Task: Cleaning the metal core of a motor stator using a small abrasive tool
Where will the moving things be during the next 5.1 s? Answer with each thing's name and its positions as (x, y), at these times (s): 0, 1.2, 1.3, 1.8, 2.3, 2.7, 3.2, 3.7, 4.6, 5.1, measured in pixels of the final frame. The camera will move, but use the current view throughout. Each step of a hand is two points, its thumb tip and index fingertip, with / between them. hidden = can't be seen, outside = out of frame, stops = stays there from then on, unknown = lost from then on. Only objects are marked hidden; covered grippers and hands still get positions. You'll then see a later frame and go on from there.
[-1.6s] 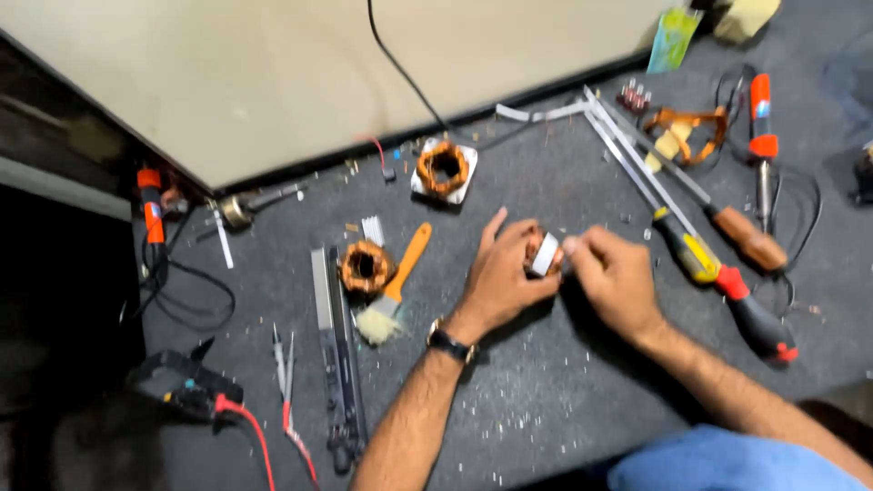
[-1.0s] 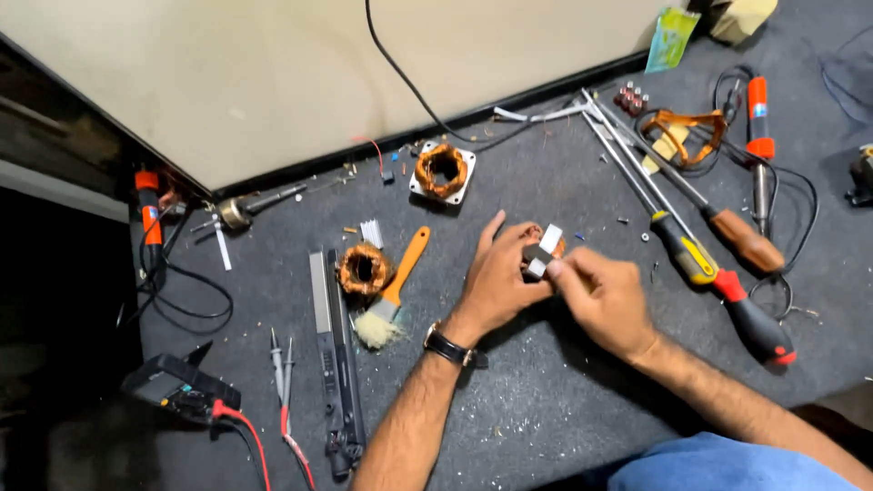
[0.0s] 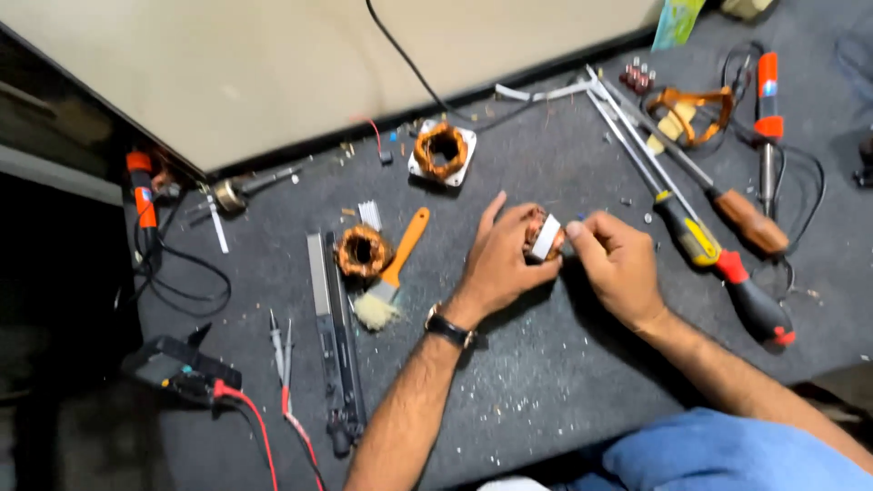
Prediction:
small scraping blade with yellowish handle: (566, 229) (546, 246) (567, 229) (560, 220) (549, 242) (562, 226) (596, 205) (562, 220) (559, 231) (539, 259)
right hand: (576, 225)/(578, 248) (555, 254)/(559, 275) (570, 234)/(572, 254) (571, 236)/(572, 258) (559, 251)/(563, 270) (574, 236)/(574, 251) (604, 210)/(597, 227) (574, 218)/(578, 246) (570, 233)/(578, 263) (552, 258)/(565, 281)

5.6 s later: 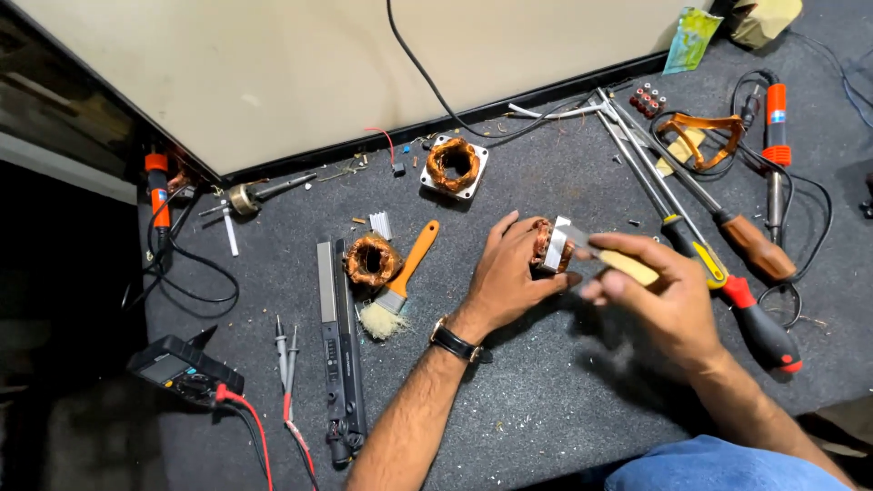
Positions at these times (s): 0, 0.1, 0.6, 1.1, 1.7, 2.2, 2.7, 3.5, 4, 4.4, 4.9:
small scraping blade with yellowish handle: (607, 255) (612, 256) (595, 271) (580, 280) (578, 264) (581, 273) (583, 278) (584, 261) (584, 268) (586, 258) (592, 254)
right hand: (600, 279)/(597, 241) (592, 299)/(599, 237) (595, 272)/(585, 266) (577, 279)/(568, 275) (582, 264)/(574, 259) (579, 267)/(568, 261) (581, 269)/(572, 271) (579, 258)/(573, 250) (576, 261)/(569, 254) (583, 253)/(580, 249) (584, 248)/(579, 243)

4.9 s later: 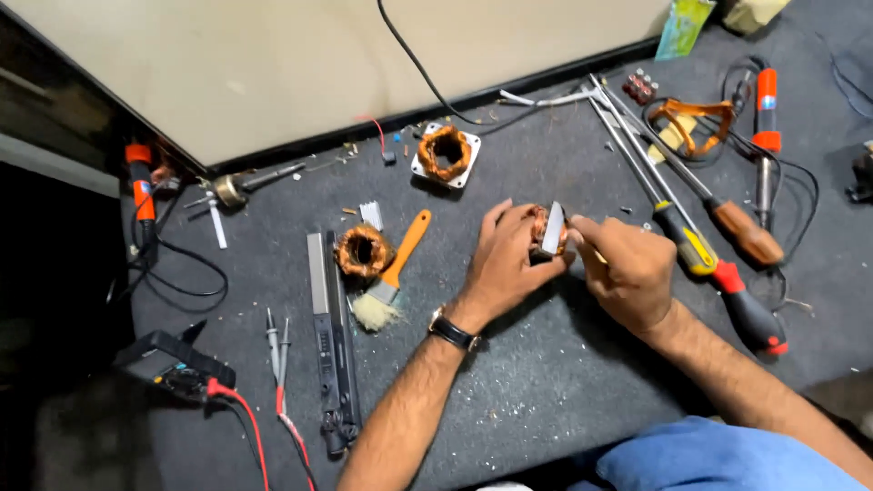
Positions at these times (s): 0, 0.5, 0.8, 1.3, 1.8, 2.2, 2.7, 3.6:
copper-wound motor stator with metal core: (550, 230) (548, 229) (548, 229) (548, 231) (546, 228) (544, 243) stops
small scraping blade with yellowish handle: (584, 240) (578, 252) (566, 267) (609, 227) (611, 221) (608, 231) (586, 276) (591, 267)
left hand: (569, 266)/(548, 241) (564, 258)/(542, 242) (559, 260)/(541, 238) (571, 266)/(550, 239) (573, 262)/(568, 230) (565, 277)/(564, 250) (559, 277)/(547, 263) (555, 273)/(543, 267)
right hand: (577, 234)/(571, 229) (572, 245)/(565, 236) (565, 263)/(556, 261) (586, 213)/(582, 215) (600, 214)/(600, 216) (589, 225)/(590, 222) (564, 262)/(557, 263) (571, 258)/(568, 253)

